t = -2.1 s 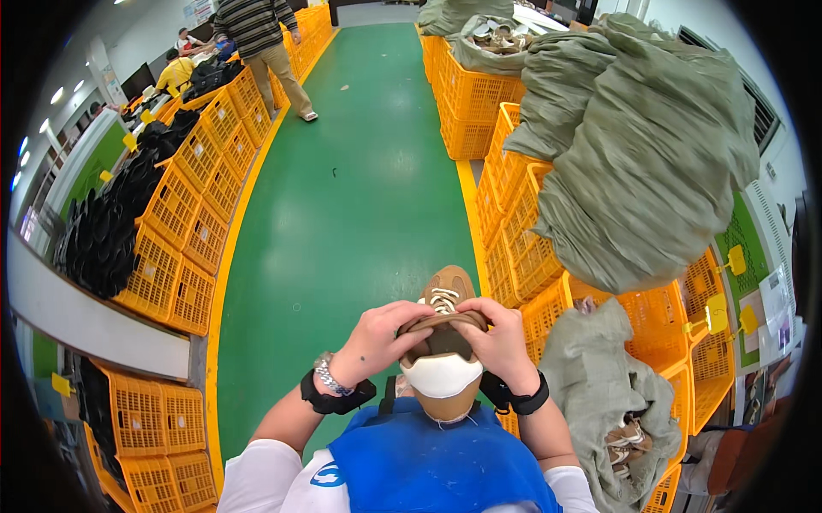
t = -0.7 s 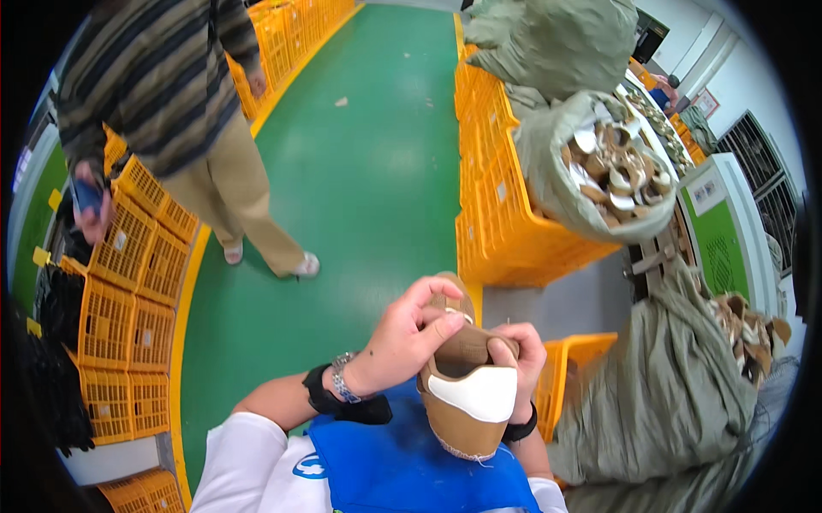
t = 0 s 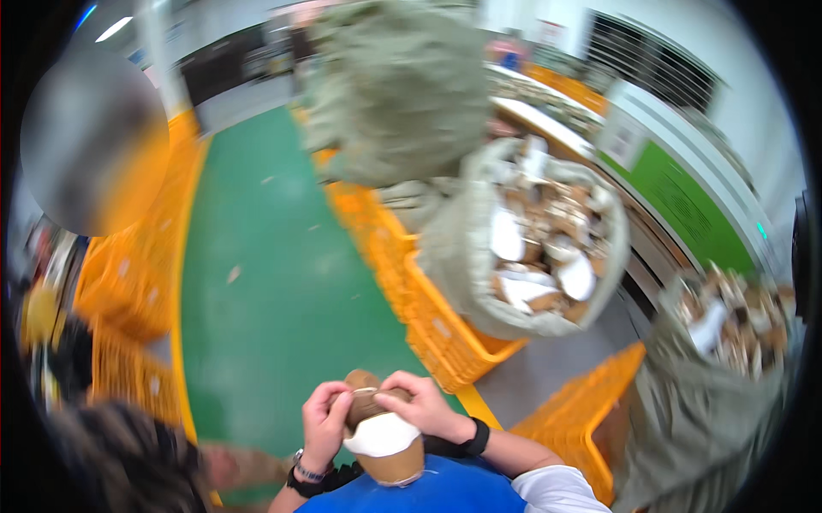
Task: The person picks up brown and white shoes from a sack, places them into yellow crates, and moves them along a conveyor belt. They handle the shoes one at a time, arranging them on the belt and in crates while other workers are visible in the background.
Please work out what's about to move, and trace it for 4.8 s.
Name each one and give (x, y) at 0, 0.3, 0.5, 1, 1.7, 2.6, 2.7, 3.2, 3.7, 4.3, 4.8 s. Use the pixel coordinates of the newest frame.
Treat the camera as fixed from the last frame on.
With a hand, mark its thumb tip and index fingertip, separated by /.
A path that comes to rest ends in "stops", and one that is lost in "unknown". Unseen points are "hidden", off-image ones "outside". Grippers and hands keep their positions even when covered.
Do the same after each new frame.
brown and white sneaker: (380, 433) (409, 409) (421, 415) (407, 410) (408, 412) (418, 373) (420, 354) (349, 340) (274, 262) (251, 163) (251, 143)
left hand: (347, 396)/(350, 390) (402, 364)/(406, 362) (420, 368)/(423, 365) (405, 365)/(409, 361) (404, 369)/(407, 365) (410, 372)/(419, 356) (406, 367)/(420, 349) (351, 361)/(345, 335) (269, 285)/(263, 269) (244, 171)/(245, 169) (219, 145)/(218, 150)
right hand: (378, 399)/(381, 393) (427, 381)/(430, 379) (442, 388)/(446, 386) (427, 384)/(433, 380) (424, 387)/(433, 383) (423, 389)/(431, 355) (423, 383)/(427, 347) (377, 358)/(350, 338) (289, 273)/(271, 257) (270, 170)/(261, 157) (259, 135)/(255, 139)

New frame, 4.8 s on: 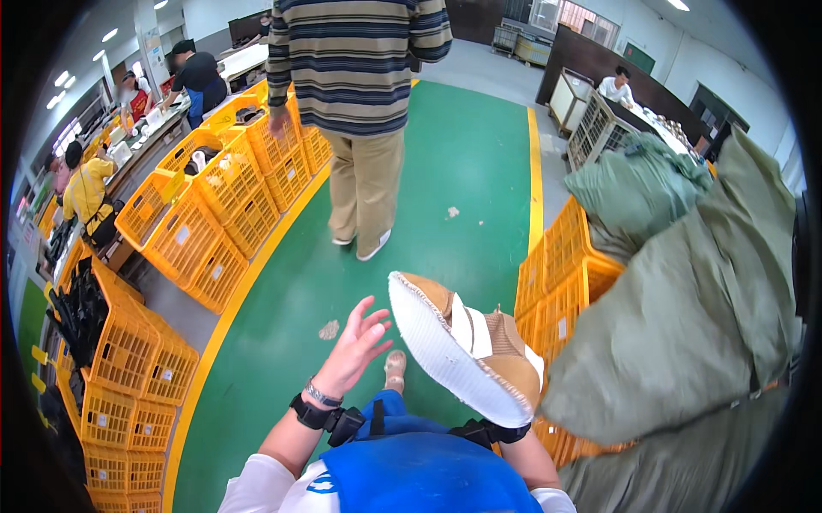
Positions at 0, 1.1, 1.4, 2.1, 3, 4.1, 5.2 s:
brown and white sneaker: (467, 349) (489, 126) (524, 108) (602, 126) (663, 222) (708, 224) (734, 343)
left hand: (381, 327)/(379, 305) (467, 106)/(469, 108) (515, 91)/(515, 90) (596, 115)/(598, 121) (660, 155)/(663, 160) (698, 195)/(701, 200) (713, 230)/(715, 235)
right hand: (498, 352)/(483, 333) (504, 117)/(502, 108) (549, 107)/(546, 107) (606, 124)/(611, 127) (654, 205)/(655, 212) (704, 206)/(702, 210) (739, 325)/(737, 333)

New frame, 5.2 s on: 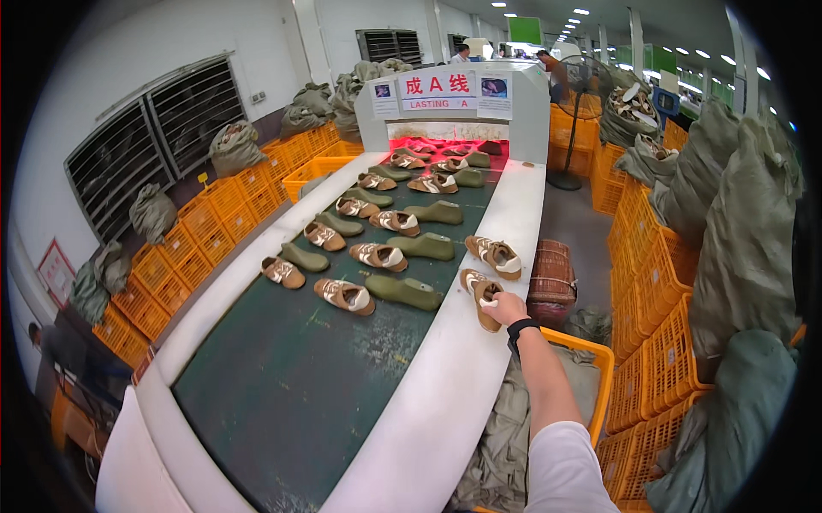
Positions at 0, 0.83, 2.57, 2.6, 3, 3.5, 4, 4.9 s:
brown and white sneaker: (482, 296) (485, 276) (493, 275) stops
green woven sack of shoes: (732, 430) (732, 430) (732, 430) (732, 430) (732, 430) (732, 430) (747, 436) (750, 443)
right hand: (485, 310)/(494, 301) (506, 293)/(502, 281) outside outside outside unknown

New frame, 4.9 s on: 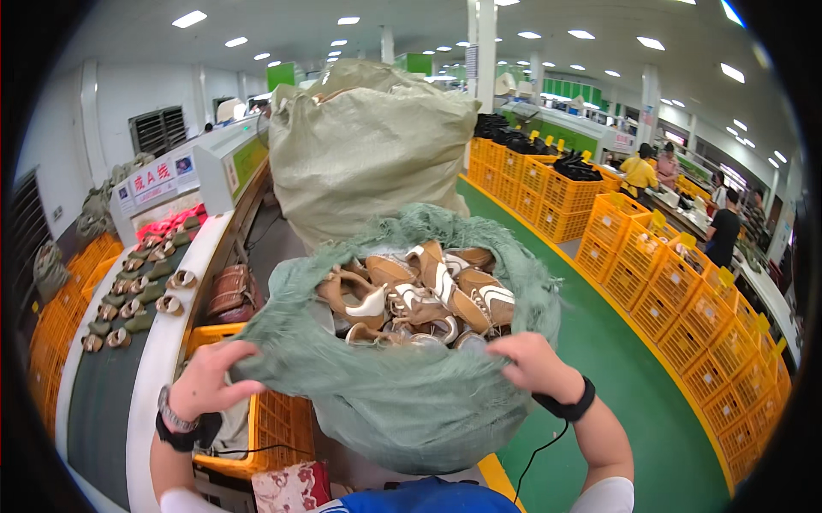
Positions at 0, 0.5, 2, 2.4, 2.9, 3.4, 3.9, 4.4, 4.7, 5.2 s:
green woven sack of shoes: (405, 340) (416, 357) (406, 328) (405, 339) (400, 348) (405, 353) (405, 353) (409, 355) (400, 351) (407, 353)
brown and white sneaker: (353, 295) (353, 295) (353, 295) (353, 295) (353, 295) (353, 295) (278, 284) (338, 327) (350, 331) (341, 330)
left hand: (266, 392)/(257, 367) (297, 409)/(301, 397) (275, 286)/(277, 285) (294, 304)/(298, 299) (308, 306)/(310, 297) (293, 277)/(301, 274) (232, 287)/(240, 275) (300, 360)/(305, 327) (305, 357)/(323, 310) (388, 385)/(390, 349)
right hand: (495, 377)/(484, 353) (528, 434)/(522, 438) (499, 214)/(493, 206) (471, 239)/(466, 240) (504, 252)/(496, 251) (502, 244)/(495, 234) (555, 286)/(546, 269) (548, 323)/(549, 307) (537, 317)/(537, 310) (568, 347)/(550, 341)

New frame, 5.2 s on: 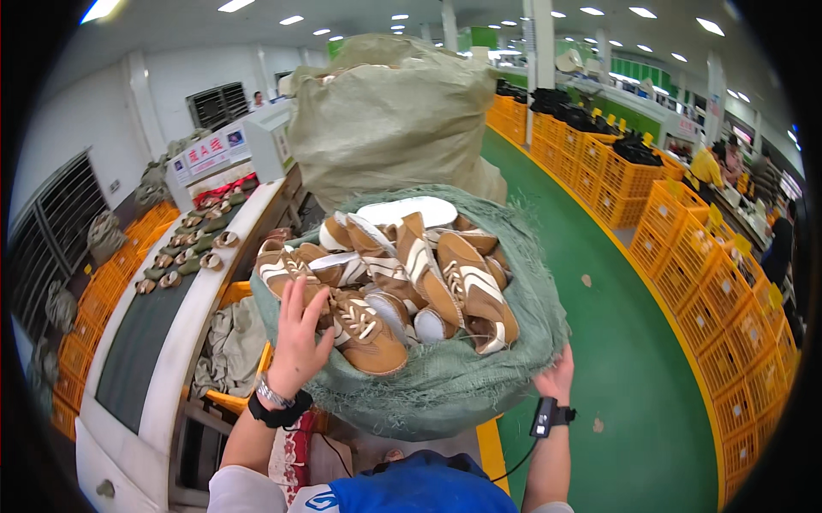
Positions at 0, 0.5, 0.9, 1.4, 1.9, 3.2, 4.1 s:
brown and white sneaker: (289, 276) (296, 342) stops
left hand: (329, 333)/(328, 299) (350, 405)/(352, 384) (410, 434)/(405, 404) (442, 442)/(461, 429) (435, 439)/(454, 431) (309, 254)/(309, 245) (355, 231)/(347, 237)
right hand: (562, 340)/(544, 329) (544, 375)/(523, 367) (553, 357)/(530, 350) (555, 345)/(563, 335) (552, 283)/(564, 262) (452, 204)/(450, 200) (441, 216)/(445, 224)

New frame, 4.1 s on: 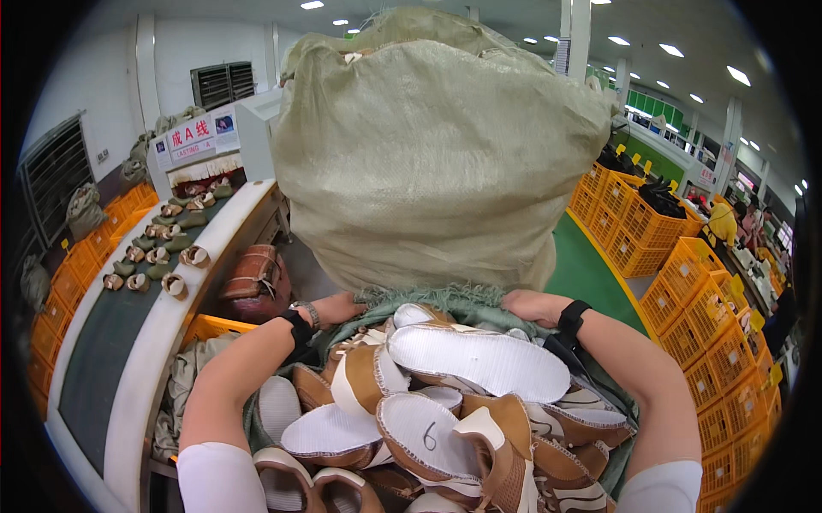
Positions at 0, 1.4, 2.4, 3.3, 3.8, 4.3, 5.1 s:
green woven sack of shoes: (443, 410) (445, 456) stops
brown and white sneaker: (285, 485) (256, 493) outside (396, 403) (404, 460) (439, 449) hidden
bunch of brown and white sneakers: (475, 455) (473, 454) (516, 438) (481, 424) (470, 446) (454, 429) (288, 498)
left hand: (366, 306)/(351, 307) outside/(236, 495) outside/(453, 510) (366, 454)/(360, 390) (378, 508)/(387, 450) outside/(437, 492) unknown
right hand: (498, 309)/(499, 316) outside/(582, 491) (576, 486)/(573, 468) (570, 499)/(541, 493) outside/(511, 493) (485, 509)/(474, 488) unknown

